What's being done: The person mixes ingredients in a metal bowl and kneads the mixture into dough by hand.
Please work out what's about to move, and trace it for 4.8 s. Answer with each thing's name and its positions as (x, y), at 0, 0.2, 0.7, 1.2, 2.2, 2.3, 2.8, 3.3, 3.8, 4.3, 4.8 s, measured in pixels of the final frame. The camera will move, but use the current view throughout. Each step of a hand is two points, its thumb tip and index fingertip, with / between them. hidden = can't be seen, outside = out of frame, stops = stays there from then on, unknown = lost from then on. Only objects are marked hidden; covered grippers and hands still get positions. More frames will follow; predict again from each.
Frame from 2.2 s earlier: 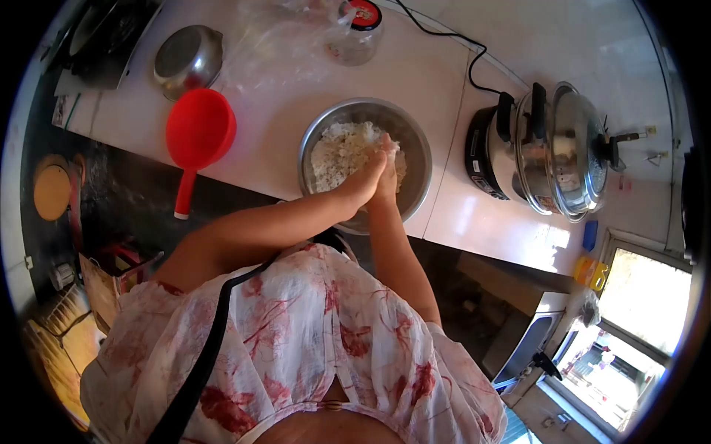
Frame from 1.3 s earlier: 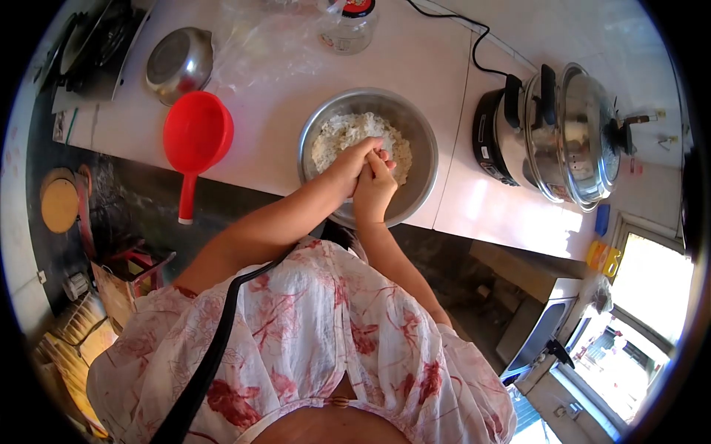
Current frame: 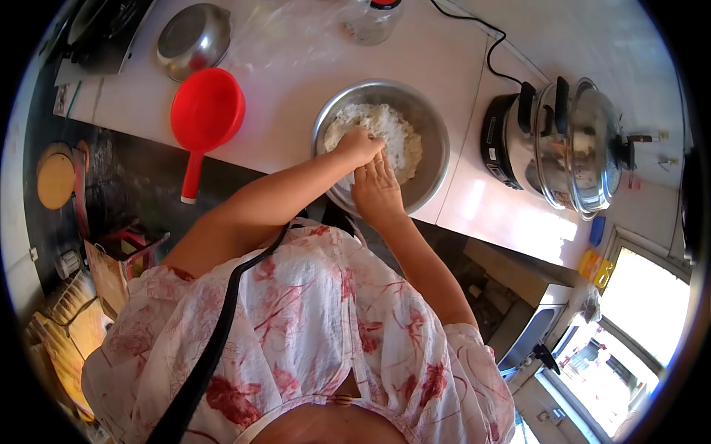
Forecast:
left hand: (387, 144)/(372, 149) (374, 135)/(364, 140) (359, 144)/(358, 137) (402, 141)/(398, 149) (377, 126)/(380, 130) (383, 134)/(386, 128) (387, 124)/(391, 145) (411, 147)/(395, 138) (386, 116)/(392, 132) (386, 123)/(391, 129) (383, 119)/(396, 125)
right hand: (361, 181)/(361, 153) (376, 185)/(372, 168) (403, 157)/(398, 162) (412, 132)/(398, 120) (427, 145)/(394, 133) (434, 148)/(398, 131) (438, 147)/(395, 123) (437, 147)/(394, 122) (436, 152)/(388, 127) (438, 153)/(388, 126) (441, 147)/(394, 121)

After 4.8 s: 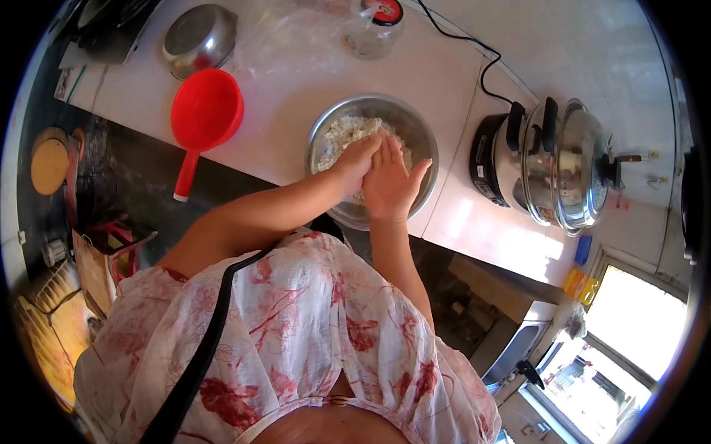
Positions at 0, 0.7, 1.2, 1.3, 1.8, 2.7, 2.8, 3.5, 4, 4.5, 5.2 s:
left hand: (376, 132)/(388, 138) (363, 130)/(382, 144) (375, 150)/(375, 147) (369, 148)/(368, 144) (363, 169)/(375, 159) (331, 117)/(328, 109) (333, 116)/(329, 107) (332, 112)/(328, 106) (333, 113)/(329, 108) (332, 116)/(328, 109) (335, 122)/(329, 112)
right hand: (430, 161)/(386, 135) (430, 146)/(397, 123) (381, 159)/(379, 156) (380, 154)/(379, 157) (386, 166)/(385, 155) (352, 122)/(351, 117) (383, 117)/(380, 113) (323, 159)/(327, 158) (328, 174)/(330, 173) (331, 187)/(331, 185) (365, 207)/(388, 180)

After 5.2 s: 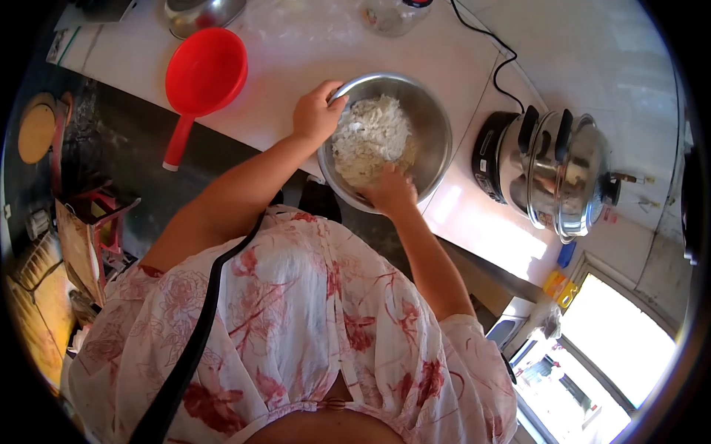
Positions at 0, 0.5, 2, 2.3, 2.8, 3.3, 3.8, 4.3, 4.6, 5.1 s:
large steel mixing bowl: (383, 143) (386, 140) (383, 141) (383, 141) (372, 140) (370, 136) (370, 139) stops
crumbly flour dough: (372, 140) (372, 130) (370, 139) (369, 136) (358, 135) (355, 134) (355, 137) (364, 135) (356, 137) (359, 141)
right hand: (367, 188)/(393, 163) (362, 157)/(369, 145) (344, 130)/(360, 113) (350, 117)/(366, 101) (354, 124)/(366, 97) (345, 111)/(359, 114) (338, 111)/(357, 95) (332, 151)/(321, 134) (365, 147)/(365, 123) (338, 136)/(348, 124)

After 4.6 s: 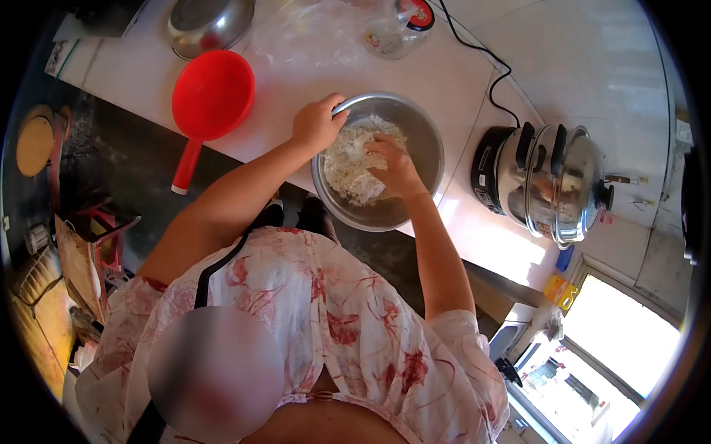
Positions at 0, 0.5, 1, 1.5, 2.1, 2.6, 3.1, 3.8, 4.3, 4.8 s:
right hand: (371, 168)/(371, 146) (344, 158)/(353, 146) (347, 134)/(356, 136) (343, 167)/(352, 157) (344, 127)/(355, 130) (346, 165)/(355, 155) (344, 127)/(354, 131) (355, 151)/(361, 155) (353, 127)/(358, 136) (365, 198)/(370, 179)

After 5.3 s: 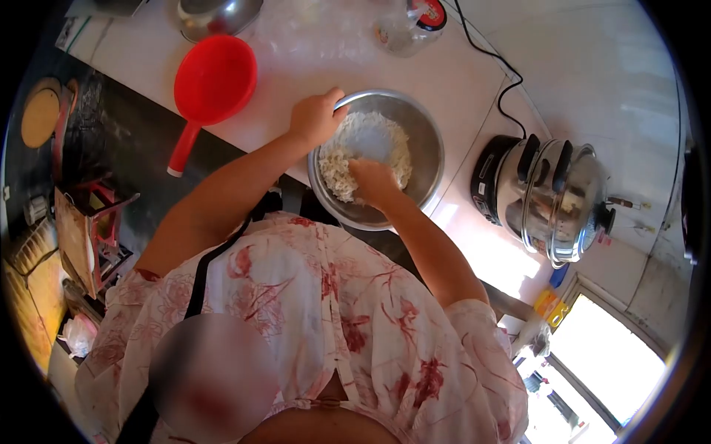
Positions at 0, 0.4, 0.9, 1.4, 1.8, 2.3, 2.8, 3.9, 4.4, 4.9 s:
left hand: (346, 106)/(340, 101) (346, 106)/(338, 102) (347, 106)/(341, 100) (391, 119)/(394, 137) (375, 141)/(374, 138) (342, 113)/(338, 105) (343, 112)/(337, 106) (342, 102)/(337, 96) stops
right hand: (357, 191)/(356, 173) (376, 137)/(379, 127) (387, 105)/(387, 116) (388, 136)/(389, 139) (397, 127)/(398, 131) (364, 142)/(369, 149) (342, 144)/(352, 143) (353, 168)/(359, 153) (398, 164)/(398, 146) (382, 125)/(389, 109)

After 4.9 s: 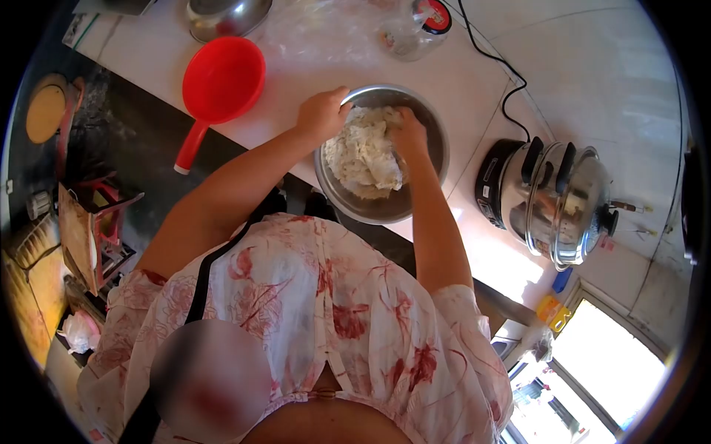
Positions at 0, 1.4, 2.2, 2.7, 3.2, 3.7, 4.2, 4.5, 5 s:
crumbly flour dough: (366, 152) (387, 153) (370, 155) (367, 152) (359, 152) (363, 152) stops
right hand: (387, 128)/(395, 112) (360, 170)/(359, 146) (363, 143)/(384, 124) (346, 134)/(355, 130) (369, 125)/(377, 129) (346, 145)/(359, 138) (349, 123)/(361, 127) (356, 142)/(369, 145) (342, 135)/(357, 134)

